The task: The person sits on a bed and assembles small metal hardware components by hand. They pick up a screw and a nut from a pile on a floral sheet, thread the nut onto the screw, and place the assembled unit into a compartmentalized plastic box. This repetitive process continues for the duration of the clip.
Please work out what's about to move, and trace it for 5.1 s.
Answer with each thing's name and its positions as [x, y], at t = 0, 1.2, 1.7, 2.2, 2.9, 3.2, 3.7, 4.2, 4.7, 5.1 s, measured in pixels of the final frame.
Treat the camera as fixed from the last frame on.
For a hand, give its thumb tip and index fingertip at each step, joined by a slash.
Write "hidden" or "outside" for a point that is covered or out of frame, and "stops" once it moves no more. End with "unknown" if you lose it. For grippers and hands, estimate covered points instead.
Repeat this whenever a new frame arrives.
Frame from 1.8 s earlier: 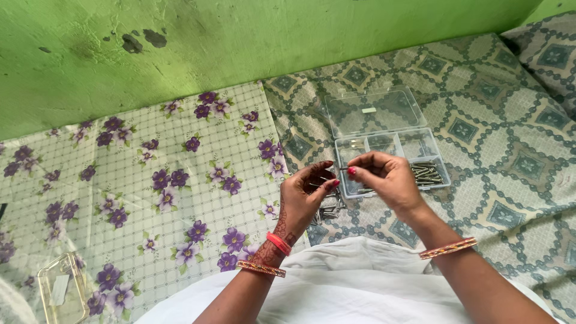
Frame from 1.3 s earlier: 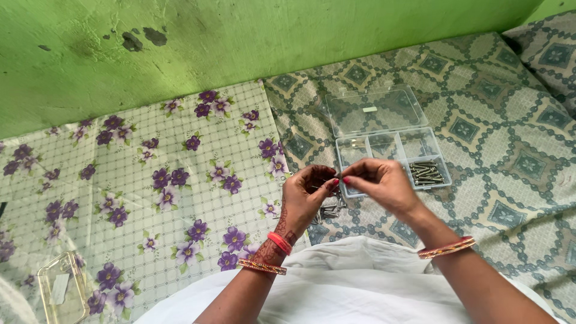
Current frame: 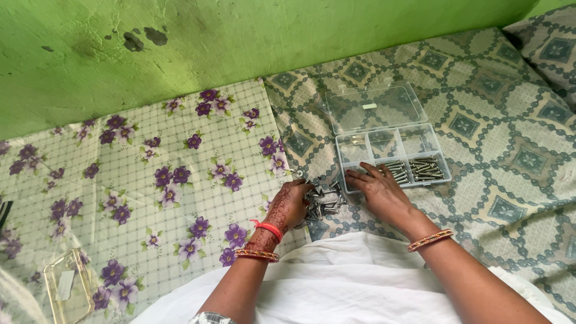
left hand: [305, 202]/[314, 187] [302, 212]/[284, 186] [308, 204]/[314, 197] [316, 209]/[320, 201] [330, 193]/[355, 157] [334, 176]/[333, 169] [333, 171]/[333, 163] [329, 171]/[333, 160] [333, 170]/[335, 163] [329, 166]/[332, 161]
right hand: [369, 195]/[344, 175] [350, 190]/[347, 180] [337, 200]/[333, 191] [337, 200]/[333, 191] [340, 185]/[344, 183] [346, 173]/[344, 166] [347, 166]/[340, 159] stops

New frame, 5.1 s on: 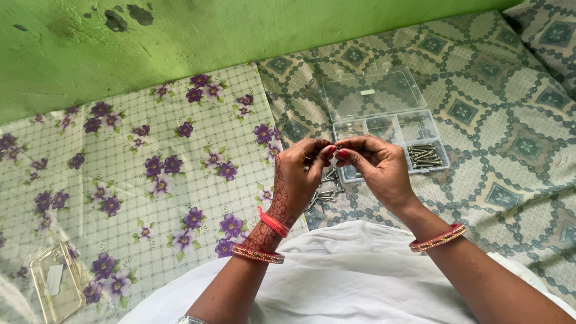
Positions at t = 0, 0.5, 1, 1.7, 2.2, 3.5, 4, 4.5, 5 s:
small dark screw: [337, 148] [336, 147] hidden hidden [353, 102] [347, 114] stops
left hand: [326, 150]/[330, 145] [325, 149]/[329, 145] [333, 150]/[336, 141] [336, 109]/[343, 104] [341, 104]/[342, 97] [334, 116]/[340, 107] [333, 118]/[336, 110] [332, 114]/[335, 110] [335, 116]/[337, 118]
right hand: [344, 153]/[338, 145] [343, 154]/[338, 142] [347, 148]/[340, 138] [354, 105]/[348, 95] [360, 114]/[362, 98] [357, 120]/[352, 109] [353, 123]/[348, 111] stops

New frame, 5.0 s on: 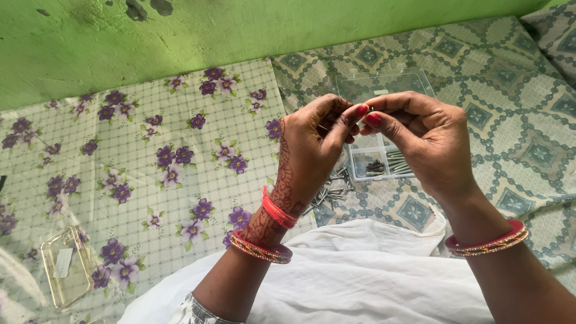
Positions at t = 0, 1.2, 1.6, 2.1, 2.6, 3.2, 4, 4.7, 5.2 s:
small dark screw: [370, 109] [372, 147] hidden hidden hidden hidden hidden hidden hidden
long silver screw: hidden hidden hidden hidden [332, 130] [348, 113] [358, 110] [362, 105] [363, 102]
left hand: [355, 110]/[356, 112] [318, 163]/[309, 161] [298, 202]/[290, 189] [296, 194]/[292, 185] [329, 135]/[326, 134] [351, 116]/[348, 113] [354, 112]/[349, 107] [356, 110]/[351, 105] [359, 106]/[355, 98]
right hand: [375, 119]/[368, 106] [377, 149]/[373, 145] [377, 155]/[375, 155] [370, 150]/[371, 149] [348, 134]/[344, 127] [360, 124]/[360, 112] [367, 111]/[362, 103] [374, 104]/[367, 99] [373, 103]/[370, 95]

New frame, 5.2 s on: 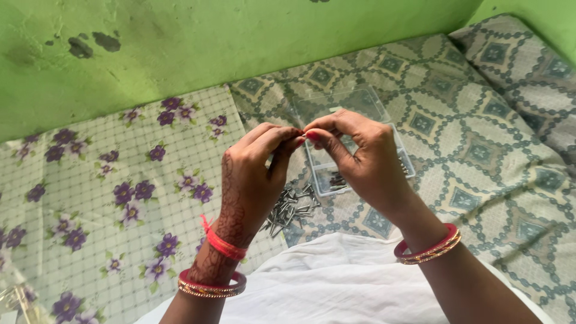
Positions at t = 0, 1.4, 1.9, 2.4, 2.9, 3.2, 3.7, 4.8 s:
left hand: [300, 139]/[296, 133] [301, 140]/[295, 135] [299, 139]/[294, 137] [302, 143]/[296, 143] [295, 141]/[291, 141] [301, 145]/[296, 142] [299, 142]/[294, 142] [302, 143]/[291, 144]
right hand: [313, 135]/[308, 128] [314, 140]/[311, 133] [312, 145]/[307, 130] [314, 137]/[309, 135] [310, 144]/[306, 135] [313, 139]/[312, 138] [312, 144]/[307, 136] [311, 150]/[304, 141]

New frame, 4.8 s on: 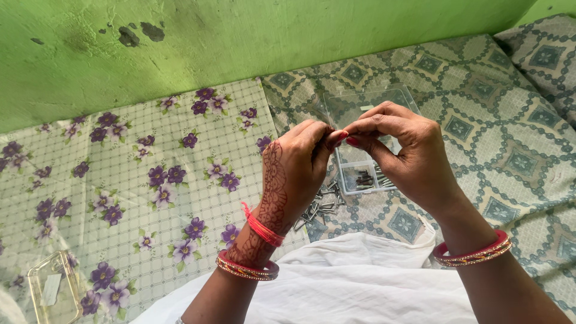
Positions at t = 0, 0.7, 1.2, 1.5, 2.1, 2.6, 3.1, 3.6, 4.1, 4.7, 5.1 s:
long silver screw: hidden [365, 139] [363, 154] hidden hidden hidden hidden hidden hidden hidden hidden
long silver screw: hidden hidden hidden hidden hidden hidden hidden [333, 138] [355, 143] stops
left hand: [343, 133]/[331, 134] [338, 209]/[337, 212] [336, 211]/[343, 209] [290, 178]/[298, 172] [292, 195]/[303, 181] [298, 196]/[300, 182] [305, 191]/[304, 186] [331, 143]/[329, 139] [341, 147]/[347, 136] [342, 147]/[347, 136] [346, 147]/[350, 138]
right hand: [352, 141]/[345, 131] [375, 143]/[373, 136] [372, 155]/[368, 151] [369, 159]/[367, 158] [370, 166]/[367, 162] [373, 159]/[363, 152] [368, 130]/[359, 121] [367, 146]/[356, 135] [360, 150]/[354, 137] [366, 148]/[360, 138] [364, 151]/[360, 140]

